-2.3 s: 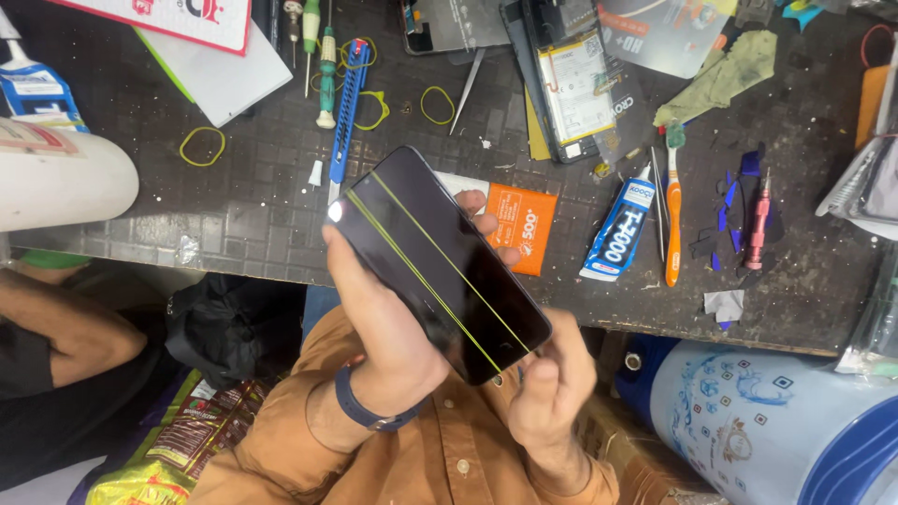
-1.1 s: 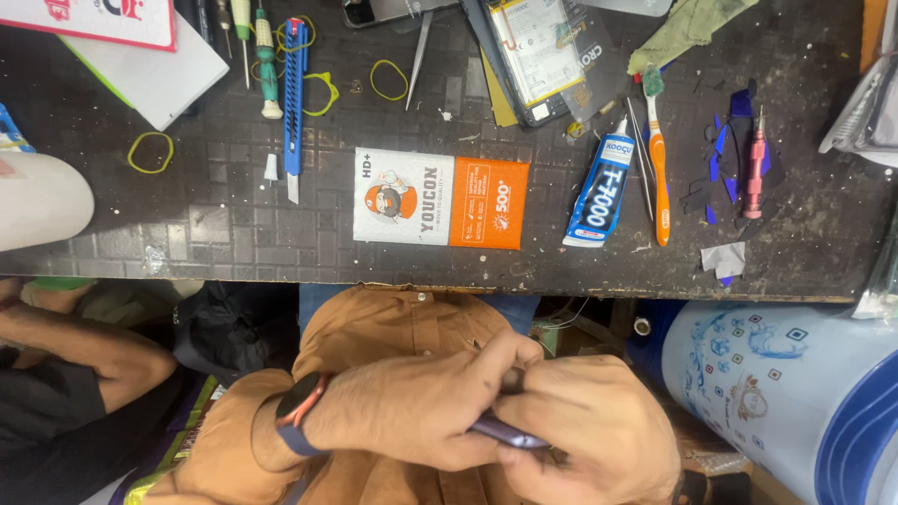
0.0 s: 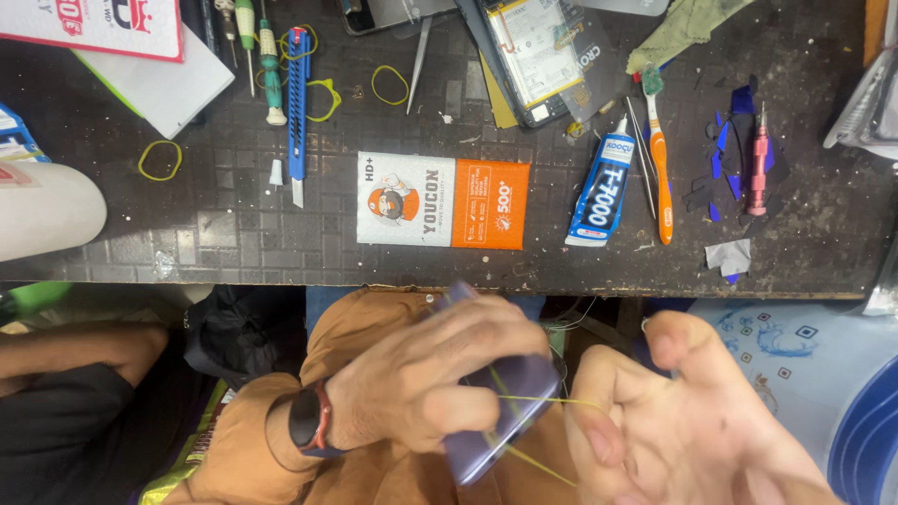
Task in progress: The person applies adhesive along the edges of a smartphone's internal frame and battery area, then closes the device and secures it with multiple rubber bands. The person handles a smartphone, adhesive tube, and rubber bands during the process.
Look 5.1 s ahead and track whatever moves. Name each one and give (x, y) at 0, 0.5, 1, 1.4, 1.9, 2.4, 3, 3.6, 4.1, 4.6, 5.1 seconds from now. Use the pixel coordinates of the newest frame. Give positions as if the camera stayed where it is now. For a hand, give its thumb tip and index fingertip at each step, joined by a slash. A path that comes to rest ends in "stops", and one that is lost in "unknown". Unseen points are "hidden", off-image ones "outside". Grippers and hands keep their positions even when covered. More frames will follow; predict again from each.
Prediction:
purple smartphone with black screen: (491, 393) (456, 379) (475, 402) (484, 396) (482, 303) (471, 304) (473, 309) (470, 298) (393, 228) (386, 233) (405, 250)
yellow-green rubber band: (533, 414) (479, 386) (488, 412) (491, 399) (496, 306) (483, 306) (481, 311) (475, 303) (394, 232) (388, 241) (408, 254)
left hand: (503, 427)/(483, 403) (405, 357)/(439, 327) (425, 373)/(457, 337) (441, 369)/(468, 339) (488, 265)/(487, 218) (458, 242)/(460, 214) (444, 228)/(452, 226) (405, 225)/(438, 207) (304, 210)/(349, 129) (279, 212)/(343, 130) (272, 194)/(420, 143)
right hand: (755, 463)/(655, 346) (683, 376)/(611, 329) (620, 395)/(563, 358) (577, 368)/(521, 333) (532, 325)/(512, 272) (518, 319)/(496, 266) (516, 319)/(500, 256) (522, 308)/(500, 261) (458, 343)/(540, 301) (457, 340)/(508, 318) (502, 334)/(526, 312)

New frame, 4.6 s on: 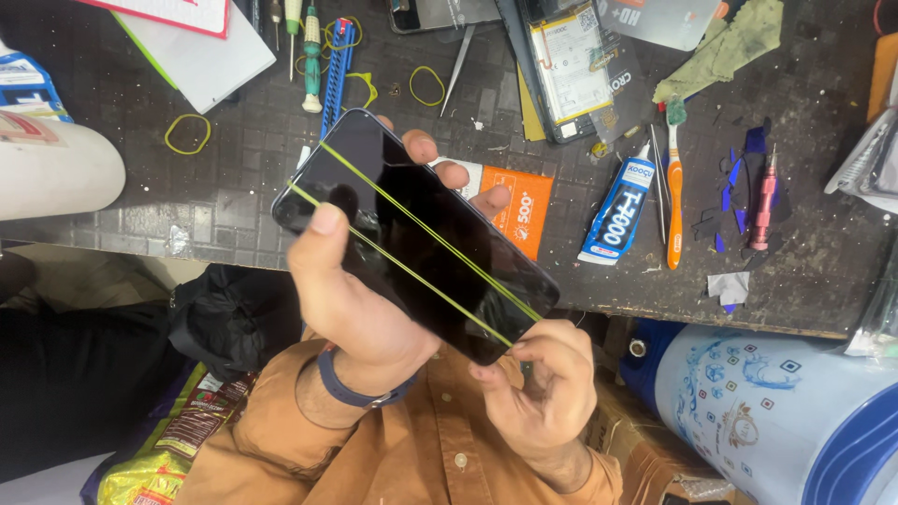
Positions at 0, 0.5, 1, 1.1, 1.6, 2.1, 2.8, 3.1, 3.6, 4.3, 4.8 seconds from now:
purple smartphone with black screen: (415, 238) (429, 257) (412, 277) (394, 296) (394, 349) (414, 325) (425, 358) (424, 366) (458, 408) (470, 366) (483, 409)
yellow-green rubber band: (417, 247) (432, 261) (418, 280) (400, 295) (397, 348) (414, 326) (425, 363) (424, 369) (459, 416) (474, 413) (483, 412)
yellow-green rubber band: (427, 86) (427, 86) (427, 86) (427, 86) (403, 87) (449, 236) (589, 292) (458, 320) (524, 334) (464, 379) (529, 357)
left hand: (321, 211)/(384, 134) (306, 192)/(457, 153) (297, 223)/(423, 177) (293, 241)/(409, 194) (307, 290)/(438, 266) (327, 248)/(440, 192) (398, 269)/(477, 322) (428, 271)/(479, 328) (459, 465)/(507, 341) (470, 383)/(486, 330) (460, 425)/(523, 352)
right hand: (470, 350)/(525, 331) (515, 346)/(542, 326) (499, 357)/(518, 340) (485, 367)/(502, 348) (419, 116)/(422, 85) (472, 220)/(466, 226) (709, 292)/(669, 254) (473, 377)/(454, 316) (602, 278)/(549, 251) (478, 383)/(473, 370) (577, 264)/(550, 285)

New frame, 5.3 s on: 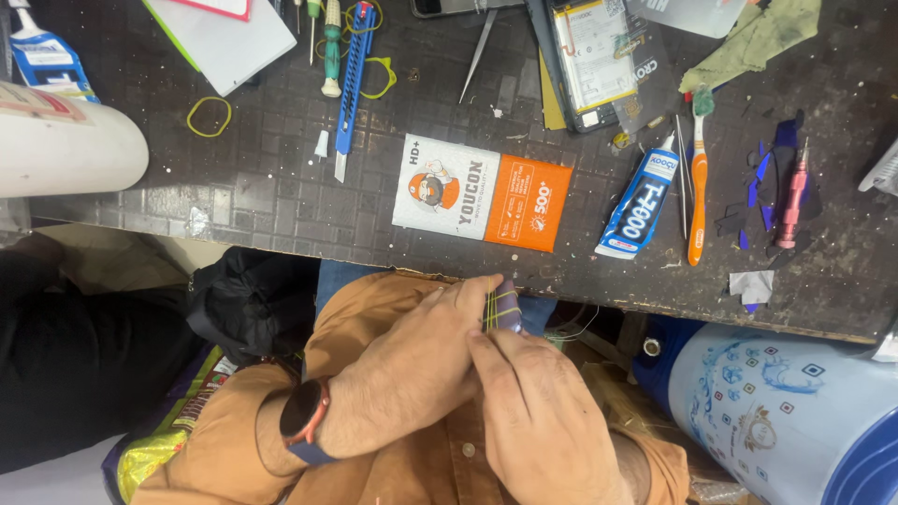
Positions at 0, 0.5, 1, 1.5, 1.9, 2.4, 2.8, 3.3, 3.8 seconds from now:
purple smartphone with black screen: (494, 320) (447, 334) (455, 346) (461, 331) (524, 282) (479, 389) (441, 395) (431, 379) (497, 354)
yellow-green rubber band: (473, 366) (448, 338) (458, 349) (459, 334) (525, 288) (483, 390) (444, 395) (435, 379) (499, 354)
yellow-green rubber band: (491, 311) (482, 290) (497, 300) (477, 276) (434, 269) (435, 462) (438, 465) (430, 459) (477, 427)
yellow-green rubber band: (209, 116) (209, 116) (209, 116) (209, 116) (209, 116) (209, 116) (209, 116) (273, 98) (561, 278)
left hand: (482, 353)/(491, 284) (469, 303)/(499, 279) (454, 284)/(500, 266) (421, 279)/(487, 238) (366, 270)/(449, 235) (430, 334)/(559, 383) (347, 359)/(531, 338) (327, 326)/(500, 280) (450, 265)/(557, 264)
right hand: (496, 378)/(482, 330) (537, 314)/(534, 269) (541, 310)/(549, 283) (527, 337)/(535, 269) (593, 291)/(594, 269) (522, 153)/(454, 213) (228, 131)/(192, 107) (304, 124)/(300, 101) (560, 276)/(547, 280)

